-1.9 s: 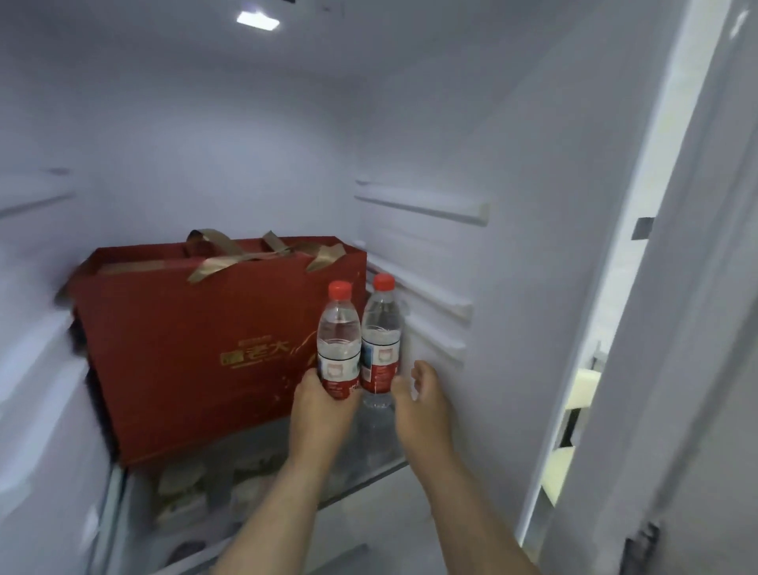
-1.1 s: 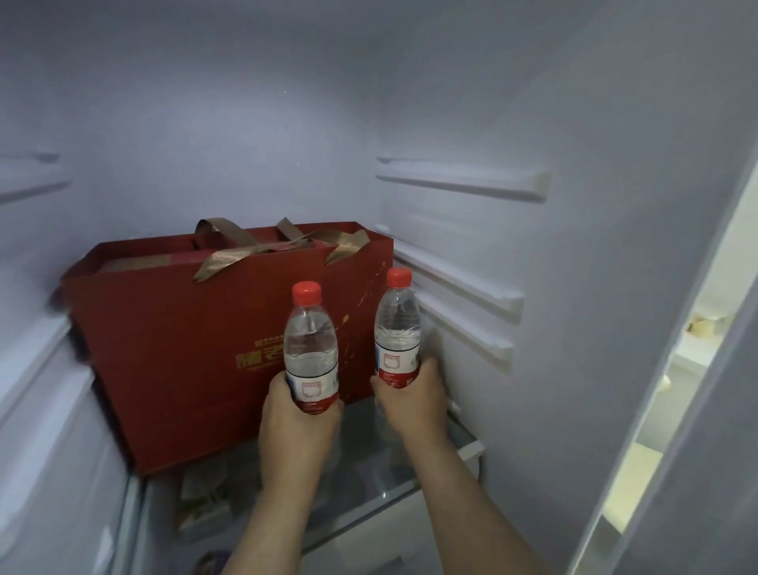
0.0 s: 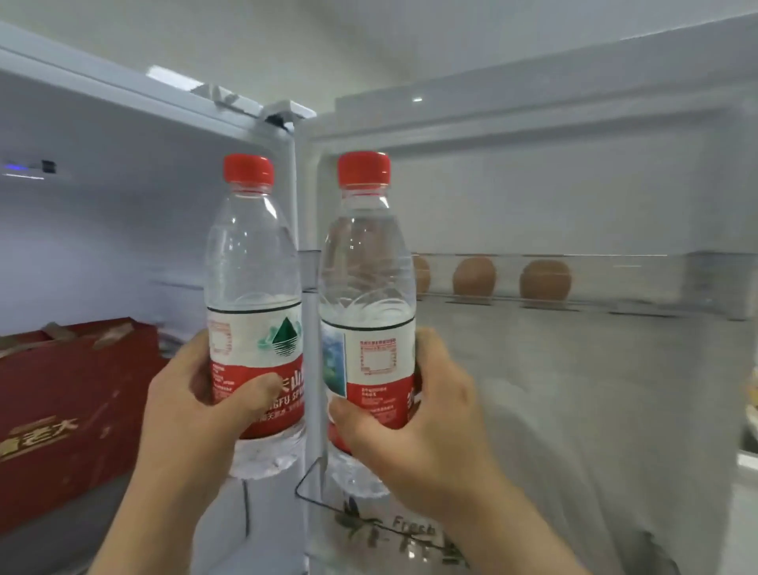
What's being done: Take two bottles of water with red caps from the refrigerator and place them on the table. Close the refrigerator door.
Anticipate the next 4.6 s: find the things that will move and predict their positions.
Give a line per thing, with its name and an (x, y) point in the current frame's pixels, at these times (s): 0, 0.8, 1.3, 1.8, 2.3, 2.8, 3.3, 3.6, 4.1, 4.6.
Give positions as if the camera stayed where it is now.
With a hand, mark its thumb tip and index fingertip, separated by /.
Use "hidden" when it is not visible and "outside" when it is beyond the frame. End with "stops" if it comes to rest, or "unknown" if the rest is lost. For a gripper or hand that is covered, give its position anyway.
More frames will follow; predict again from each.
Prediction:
red-capped water bottle: (255, 318) outside outside outside outside outside outside outside outside outside
red-capped water bottle: (367, 324) hidden outside outside outside outside outside outside outside outside
left hand: (282, 405)/(270, 335) outside outside outside outside outside outside outside outside outside

